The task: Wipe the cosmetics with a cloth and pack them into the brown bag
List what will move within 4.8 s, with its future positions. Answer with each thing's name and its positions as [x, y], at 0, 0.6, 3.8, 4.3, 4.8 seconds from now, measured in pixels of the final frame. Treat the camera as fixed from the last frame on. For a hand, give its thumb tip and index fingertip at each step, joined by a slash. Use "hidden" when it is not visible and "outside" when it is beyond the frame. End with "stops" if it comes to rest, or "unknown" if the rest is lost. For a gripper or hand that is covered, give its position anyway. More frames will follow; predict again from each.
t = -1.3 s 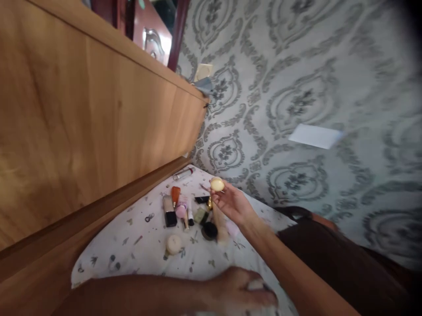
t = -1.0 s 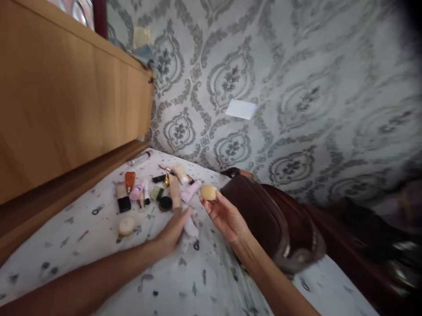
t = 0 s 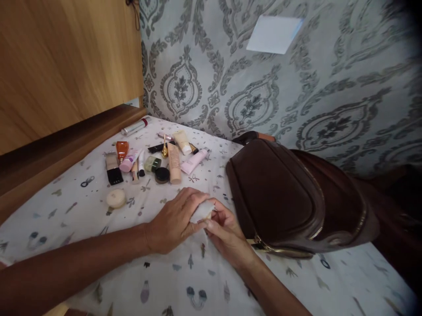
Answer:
small round yellow jar: [210, 214] [209, 214] hidden hidden [340, 164]
right hand: [207, 219]/[202, 206] [214, 214]/[202, 203] [300, 168]/[294, 171] [292, 167]/[284, 168] [349, 142]/[353, 153]

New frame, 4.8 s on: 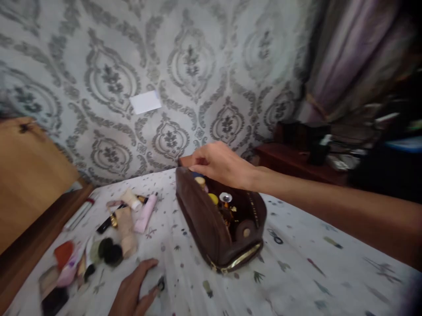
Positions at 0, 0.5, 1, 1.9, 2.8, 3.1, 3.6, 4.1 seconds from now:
white cloth: hidden hidden hidden hidden [116, 280] [138, 289] [117, 283] [118, 288]
orange perfume bottle: [63, 254] [63, 254] [63, 254] hidden [144, 276] outside [129, 304] [126, 304]
left hand: [155, 283]/[156, 263] [156, 294]/[156, 266] [154, 300]/[153, 280] unknown
right hand: [194, 166]/[200, 172] [108, 255]/[124, 256] [55, 265]/[59, 262] unknown

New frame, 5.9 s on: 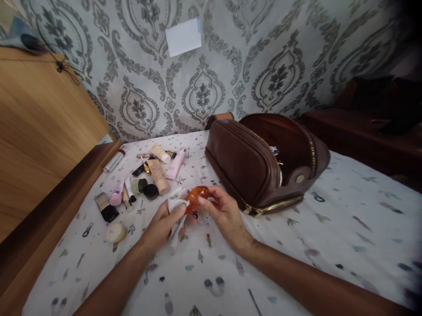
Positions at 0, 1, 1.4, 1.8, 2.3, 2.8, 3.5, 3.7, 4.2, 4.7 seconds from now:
white cloth: [177, 212] [167, 202] [174, 206] [185, 216] [182, 215] [174, 222] [180, 210] [183, 209] [173, 206] [178, 199]
orange perfume bottle: [196, 197] [194, 193] [188, 200] [190, 200] [194, 205] [184, 205] [188, 207] [193, 209] [188, 202] [191, 200]
left hand: [186, 200]/[190, 201] [165, 197]/[163, 179] [175, 202]/[170, 181] [187, 227]/[186, 185] [182, 200]/[189, 205] [169, 190]/[175, 195] [185, 215]/[183, 184] [181, 208]/[183, 189] [168, 209]/[173, 187] [177, 196]/[177, 182]
right hand: [198, 196]/[199, 196] [202, 193]/[206, 191] [190, 209]/[203, 202] [189, 212]/[202, 203] [190, 215]/[199, 208] [190, 214]/[191, 200] [191, 210]/[190, 197] [192, 207]/[193, 199] [192, 210]/[189, 195] [191, 208]/[191, 194]

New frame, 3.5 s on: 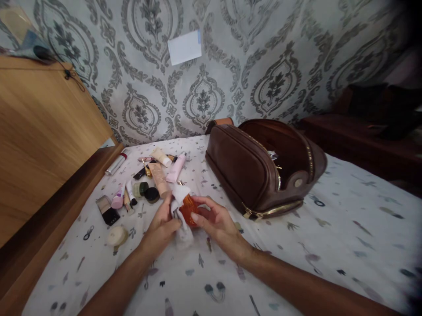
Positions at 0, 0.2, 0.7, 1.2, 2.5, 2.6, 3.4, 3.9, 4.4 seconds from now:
white cloth: [181, 213] [184, 212] [174, 209] [179, 202] [184, 212] [184, 212] [186, 218] [185, 220] [182, 228]
orange perfume bottle: [189, 210] [194, 212] [189, 205] [191, 203] [191, 202] [191, 203] [197, 208] [196, 207] [197, 223]
left hand: [185, 218]/[184, 187] [182, 212]/[184, 192] [169, 213]/[174, 190] [178, 199]/[178, 185] [188, 205]/[193, 203] [190, 208]/[194, 202] [188, 205]/[193, 200] [193, 214]/[193, 203] [192, 224]/[198, 211]
right hand: [191, 212]/[190, 200] [193, 210]/[193, 202] [192, 213]/[190, 199] [192, 211]/[192, 197] [189, 218]/[192, 200] [188, 220]/[191, 201] [198, 203]/[196, 206] [197, 203]/[193, 201] [202, 206]/[195, 204]

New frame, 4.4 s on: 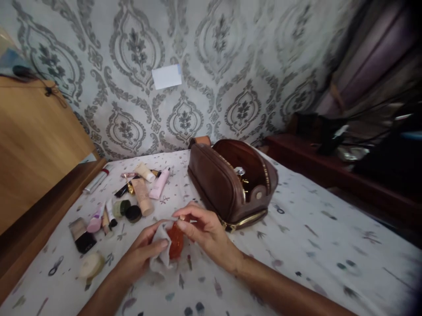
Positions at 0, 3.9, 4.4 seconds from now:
orange perfume bottle: [175, 240] hidden [260, 175]

